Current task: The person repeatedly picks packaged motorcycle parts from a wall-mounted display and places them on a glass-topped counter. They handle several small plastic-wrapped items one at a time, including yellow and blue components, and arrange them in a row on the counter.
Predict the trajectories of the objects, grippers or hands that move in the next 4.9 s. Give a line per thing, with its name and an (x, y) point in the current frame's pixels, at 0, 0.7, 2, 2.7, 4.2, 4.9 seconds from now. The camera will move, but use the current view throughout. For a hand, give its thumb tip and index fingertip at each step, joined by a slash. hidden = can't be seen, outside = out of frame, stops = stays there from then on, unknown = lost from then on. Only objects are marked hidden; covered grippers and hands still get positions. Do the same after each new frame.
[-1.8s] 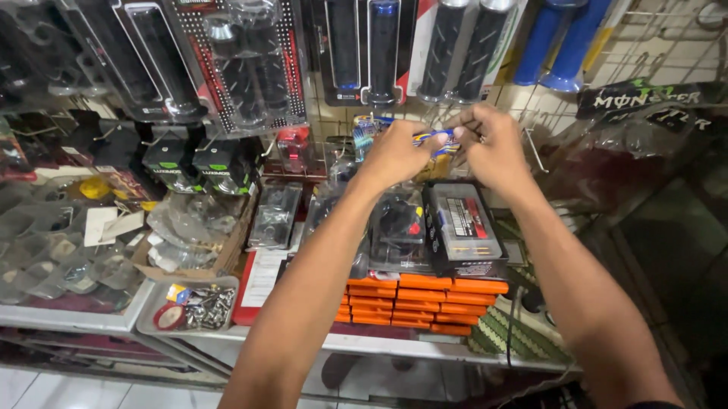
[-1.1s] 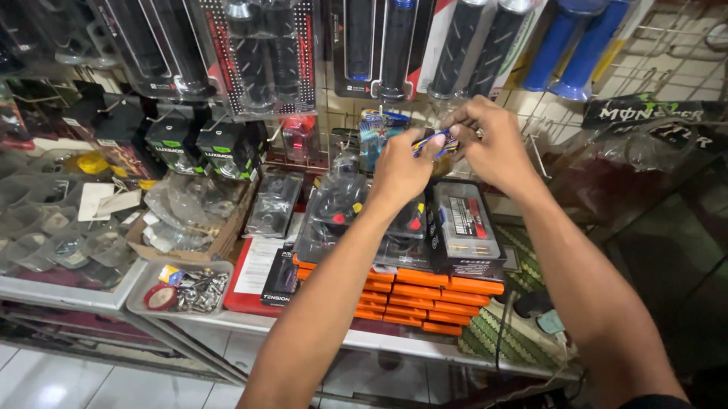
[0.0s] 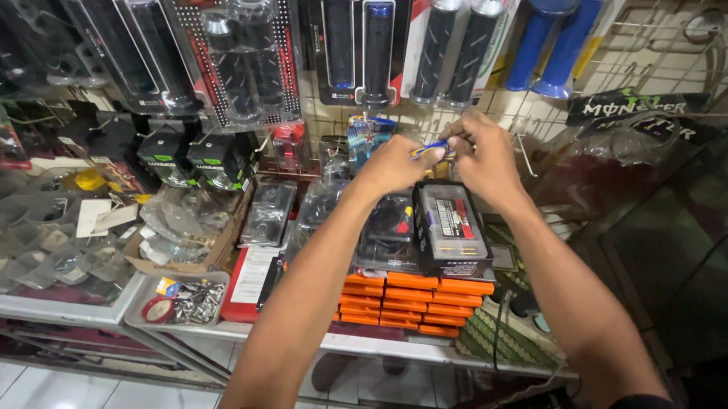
yellow parts in SPEED packet: (436, 159) (436, 152) (467, 187) (450, 202) stops
left hand: (444, 153)/(430, 161) (444, 165)/(440, 158) (404, 130)/(420, 117) (409, 145)/(432, 135) (412, 158)/(433, 140) (431, 145)/(429, 135)
right hand: (455, 142)/(448, 134) (456, 125)/(447, 118) (493, 148)/(482, 147) (477, 181)/(464, 176) (446, 144)/(442, 137) (437, 131)/(432, 120)

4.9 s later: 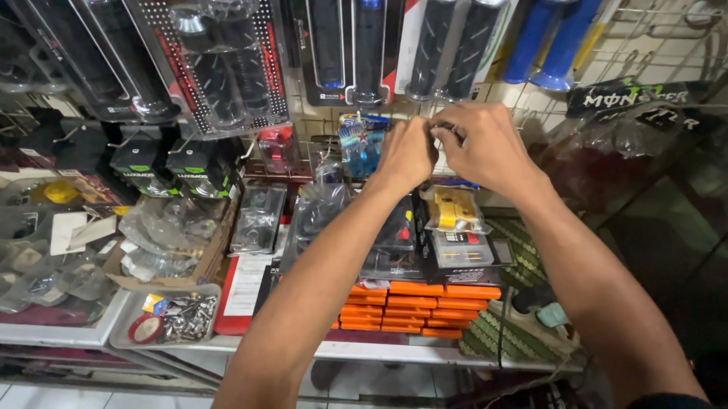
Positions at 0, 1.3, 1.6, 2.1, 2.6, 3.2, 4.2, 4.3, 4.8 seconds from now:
yellow parts in SPEED packet: (453, 208) (453, 208) (460, 214) (470, 205) (463, 318) outside hidden hidden hidden
left hand: (429, 143)/(427, 132) (408, 171)/(401, 164) (453, 190)/(424, 189) (474, 191)/(439, 162) (446, 353)/(389, 278) outside unknown
right hand: (439, 130)/(434, 119) (463, 210)/(469, 166) (458, 246)/(469, 183) (479, 245)/(490, 193) (488, 362)/(510, 278) outside unknown

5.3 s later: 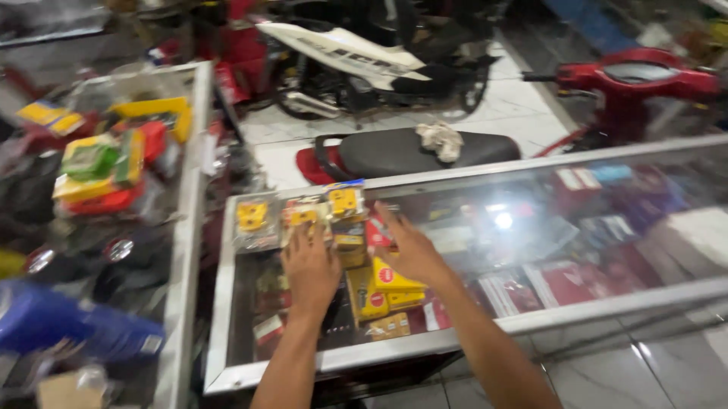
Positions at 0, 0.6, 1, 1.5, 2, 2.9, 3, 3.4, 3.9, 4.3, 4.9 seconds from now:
left hand: (333, 248)/(318, 222) (421, 305)/(429, 293) outside unknown
right hand: (370, 252)/(379, 204) outside outside unknown

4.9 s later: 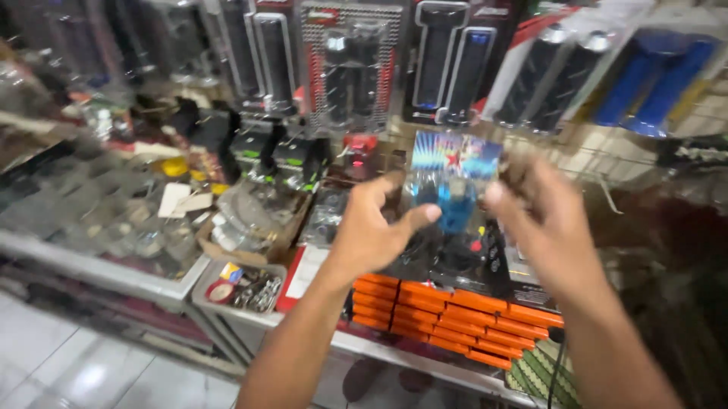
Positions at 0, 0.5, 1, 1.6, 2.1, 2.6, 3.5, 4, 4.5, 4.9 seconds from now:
blue parts in star-card packet: (452, 182) (376, 340) outside hidden hidden hidden hidden hidden hidden hidden
left hand: (438, 210)/(435, 186) (380, 385)/(367, 360) outside unknown
right hand: (489, 191)/(487, 169) (393, 364)/(391, 332) outside unknown

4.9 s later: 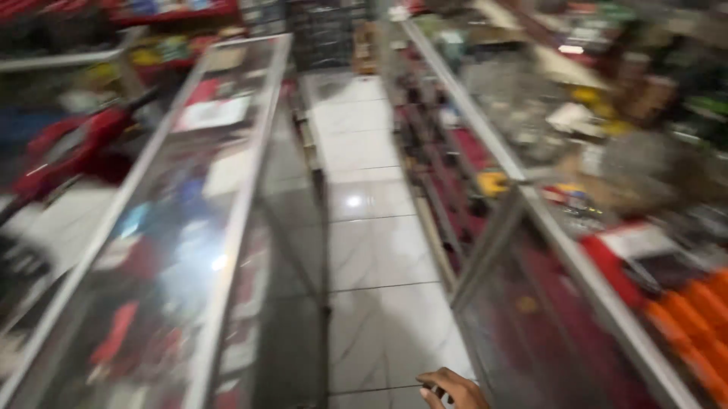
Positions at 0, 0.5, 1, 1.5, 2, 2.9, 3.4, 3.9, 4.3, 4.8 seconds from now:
left hand: (320, 396)/(319, 383) (543, 362)/(551, 356) outside outside outside outside outside outside outside outside
right hand: (424, 386)/(419, 375) (633, 402)/(635, 383) outside outside outside outside outside outside outside outside

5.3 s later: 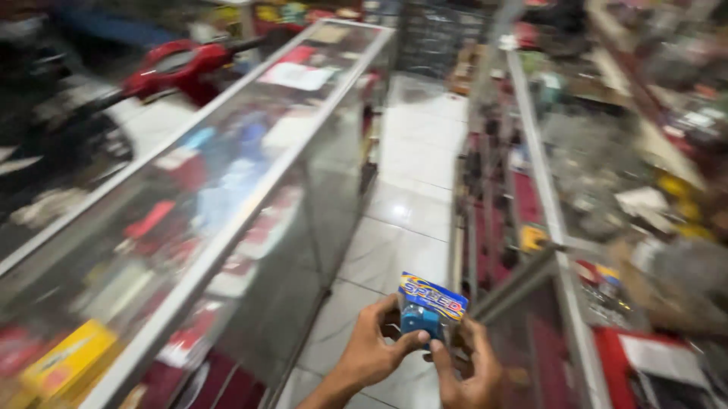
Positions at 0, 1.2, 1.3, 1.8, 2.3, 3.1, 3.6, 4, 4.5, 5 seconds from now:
blue parts in SPEED packet: (428, 310) outside outside outside outside outside hidden hidden hidden hidden
left hand: (430, 335)/(423, 311) outside outside outside outside (42, 348)/(18, 325) (186, 317)/(190, 300) (388, 356)/(395, 346) outside outside
right hand: (436, 343)/(454, 312) (38, 344)/outside (18, 328)/outside outside outside (130, 315)/(122, 299) (321, 332)/(322, 322) (463, 390)/(469, 375) outside outside

